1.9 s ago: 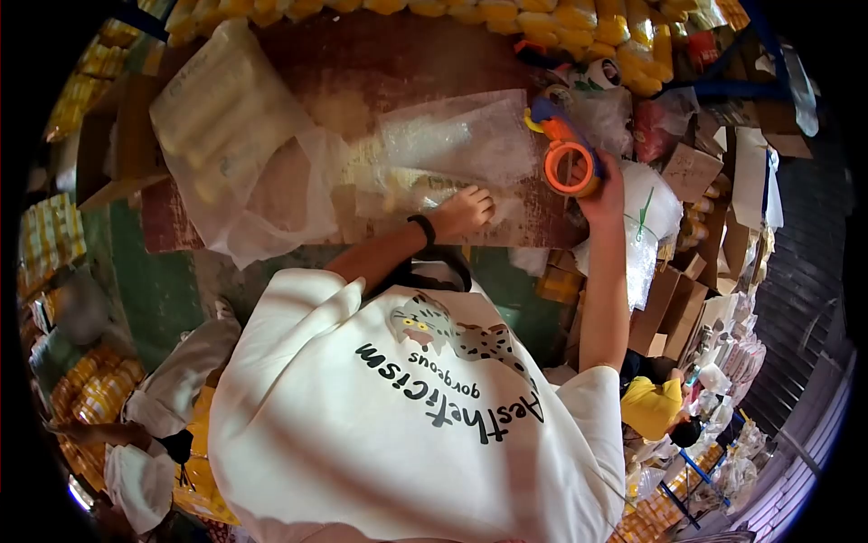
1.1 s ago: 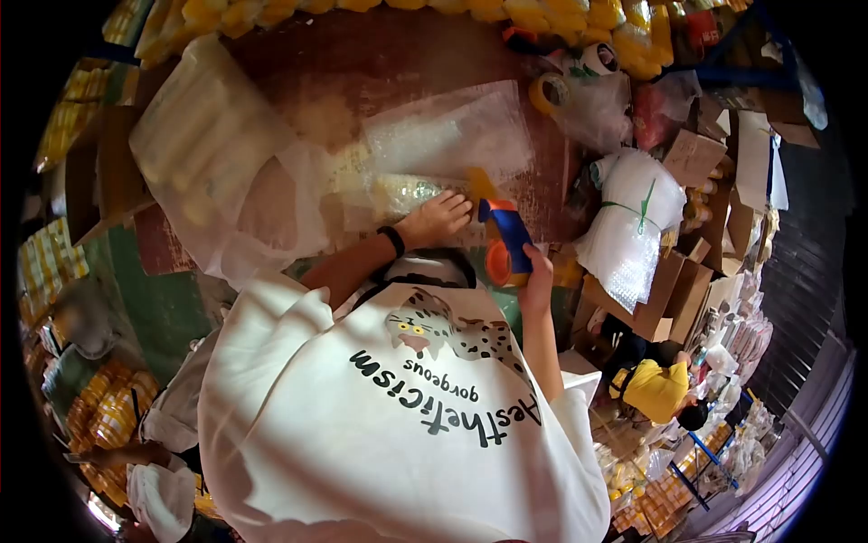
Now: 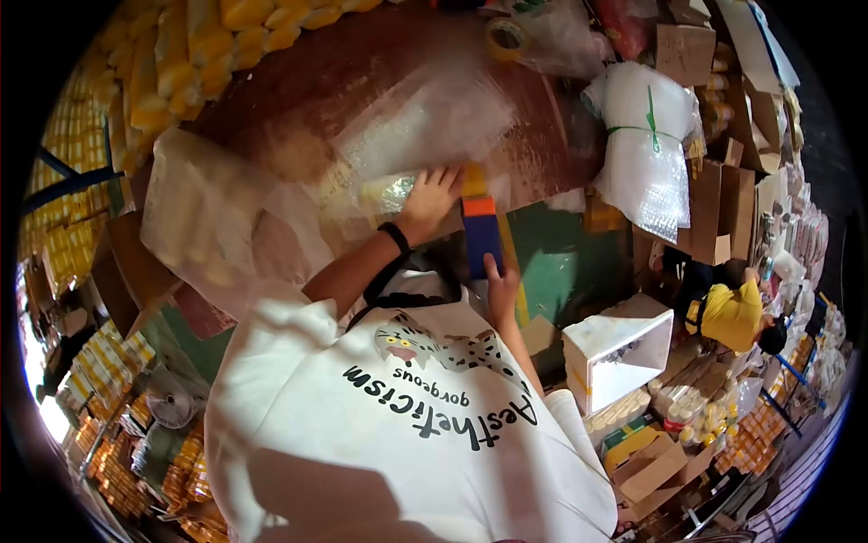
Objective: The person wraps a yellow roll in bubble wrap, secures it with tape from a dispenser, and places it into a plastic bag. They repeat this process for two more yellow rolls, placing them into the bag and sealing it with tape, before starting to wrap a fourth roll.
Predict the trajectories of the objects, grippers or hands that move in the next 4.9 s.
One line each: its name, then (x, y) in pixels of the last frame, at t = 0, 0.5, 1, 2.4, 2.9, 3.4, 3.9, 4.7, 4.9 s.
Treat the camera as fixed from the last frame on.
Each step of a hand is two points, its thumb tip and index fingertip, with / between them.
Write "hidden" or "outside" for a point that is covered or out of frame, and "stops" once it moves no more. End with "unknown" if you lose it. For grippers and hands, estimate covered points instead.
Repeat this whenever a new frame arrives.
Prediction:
orange and blue tape dispenser: (481, 238) (476, 218) (475, 196) (458, 145) (449, 102) (460, 105) (487, 114) (523, 181) (501, 192)
yellow roll in bubble wrap: (418, 191) (400, 143) (399, 133) (395, 85) (388, 74) (383, 74) (389, 74) (398, 125) (403, 141)
left hand: (448, 208)/(461, 170) (426, 192)/(433, 140) (421, 177)/(426, 122) (396, 100)/(404, 55) (403, 88)/(419, 39) (401, 86)/(421, 38) (409, 86)/(416, 36) (391, 145)/(372, 102) (390, 172)/(373, 133)
right hand: (488, 256)/(489, 261) (483, 230)/(484, 236) (485, 204)/(486, 210) (464, 145)/(475, 159) (454, 86)/(472, 104) (457, 64)/(463, 73) (514, 103)/(510, 116) (556, 172)/(526, 160) (534, 184)/(506, 174)

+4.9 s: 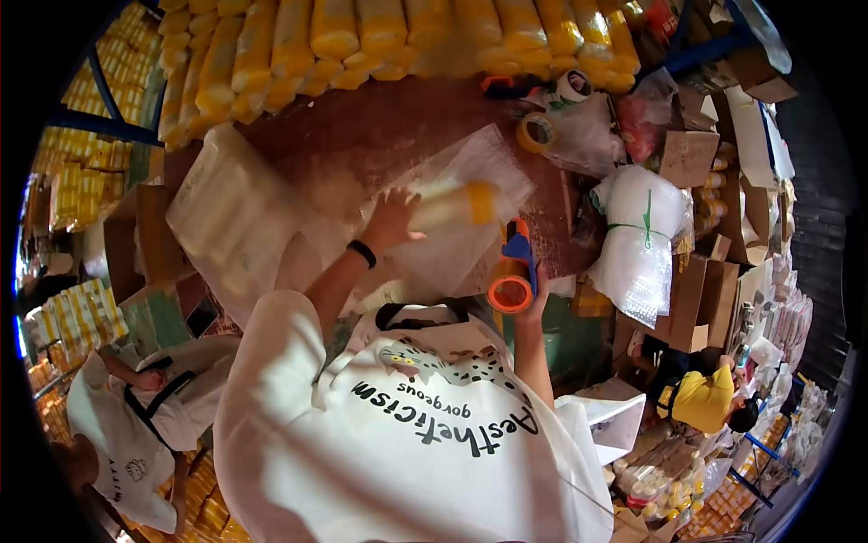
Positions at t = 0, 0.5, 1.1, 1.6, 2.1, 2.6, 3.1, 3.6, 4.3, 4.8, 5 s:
orange and blue tape dispenser: (514, 269) (510, 283) (505, 234) (502, 230) (498, 222) (496, 221) (508, 214) (457, 258) (427, 310) (432, 300) (430, 303)
yellow roll in bubble wrap: (437, 208) (442, 242) (436, 249) (426, 244) (424, 238) (436, 255) (429, 252) (420, 250) (433, 243) stops
left hand: (422, 233)/(416, 195) (429, 271)/(428, 234) (402, 248)/(406, 245) (416, 230)/(418, 226) (418, 226)/(423, 219) (409, 266)/(413, 259) (423, 272)/(437, 247) (414, 276)/(421, 259) (403, 267)/(407, 268) (419, 210)/(415, 212) (412, 225)/(407, 213)
right hand: (542, 266)/(520, 254) (538, 284)/(519, 282) (532, 238)/(505, 228) (530, 236)/(506, 226) (522, 219)/(499, 215) (524, 220)/(502, 215) (530, 218)/(511, 211) (479, 261)/(473, 259) (437, 330)/(446, 325) (439, 311)/(439, 314) (437, 311)/(437, 319)

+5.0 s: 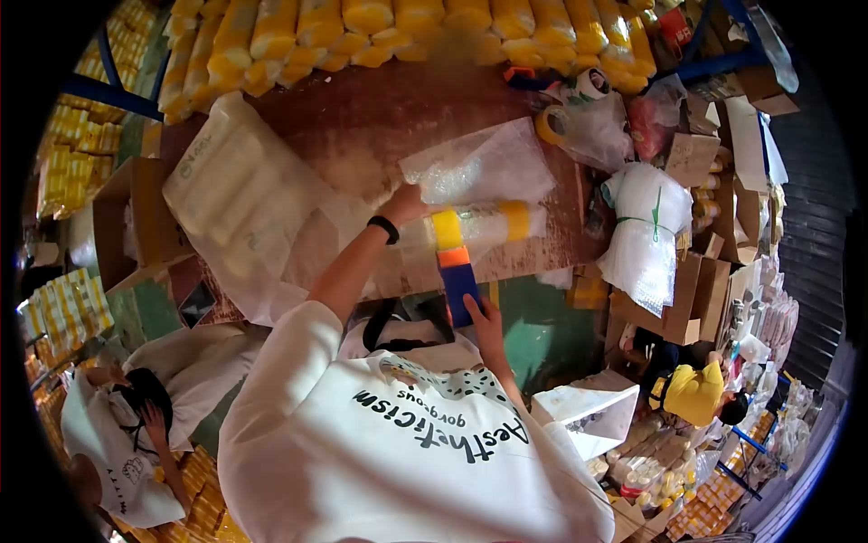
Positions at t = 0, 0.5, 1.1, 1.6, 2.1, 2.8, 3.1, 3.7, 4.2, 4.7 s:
orange and blue tape dispenser: (458, 286) (451, 254) (452, 276) (459, 205) (451, 211) (455, 146) (457, 181) (456, 162) (468, 198) (471, 202)
yellow roll in bubble wrap: (468, 225) (475, 213) (466, 210) (476, 170) (471, 148) (469, 113) (473, 129) (469, 107) (472, 120) (478, 138)
left hand: (435, 207)/(429, 195) (430, 240)/(441, 196) (425, 228)/(439, 182) (416, 195)/(454, 155) (432, 167)/(442, 123) (418, 140)/(435, 100) (415, 131)/(441, 98) (435, 133)/(451, 89) (434, 150)/(445, 116) (472, 173)/(464, 124)
right hand: (468, 295)/(464, 304) (458, 263)/(461, 277) (458, 284)/(457, 296) (466, 205)/(467, 228) (454, 212)/(452, 233) (462, 141)/(466, 166) (464, 181)/(467, 201) (460, 159)/(461, 183) (472, 197)/(480, 222) (474, 184)/(484, 205)

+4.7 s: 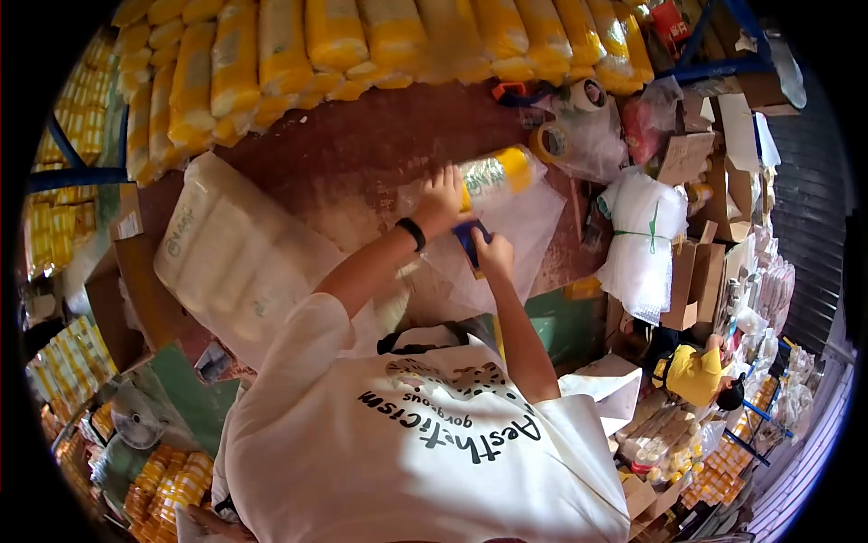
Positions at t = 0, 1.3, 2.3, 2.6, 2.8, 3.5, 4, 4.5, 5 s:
orange and blue tape dispenser: (472, 246) (476, 240) (458, 219) (452, 209) (469, 226) (546, 259) (532, 260) stops
yellow roll in bubble wrap: (475, 182) (461, 153) (467, 152) (463, 147) (463, 142) stops
left hand: (470, 216)/(458, 165) (432, 204)/(420, 195) (461, 177)/(451, 132) (459, 174)/(449, 128) (453, 157)/(447, 113) (451, 216)/(452, 179) (475, 390)/(484, 377) (469, 348)/(473, 341) (479, 360)/(483, 354)
right hand: (473, 228)/(485, 245) (493, 234)/(488, 251) (467, 209)/(478, 220) (462, 186)/(471, 198) (488, 217)/(482, 232) (536, 276)/(545, 270) (506, 375)/(512, 369) (504, 371)/(500, 369) (511, 361)/(513, 360)

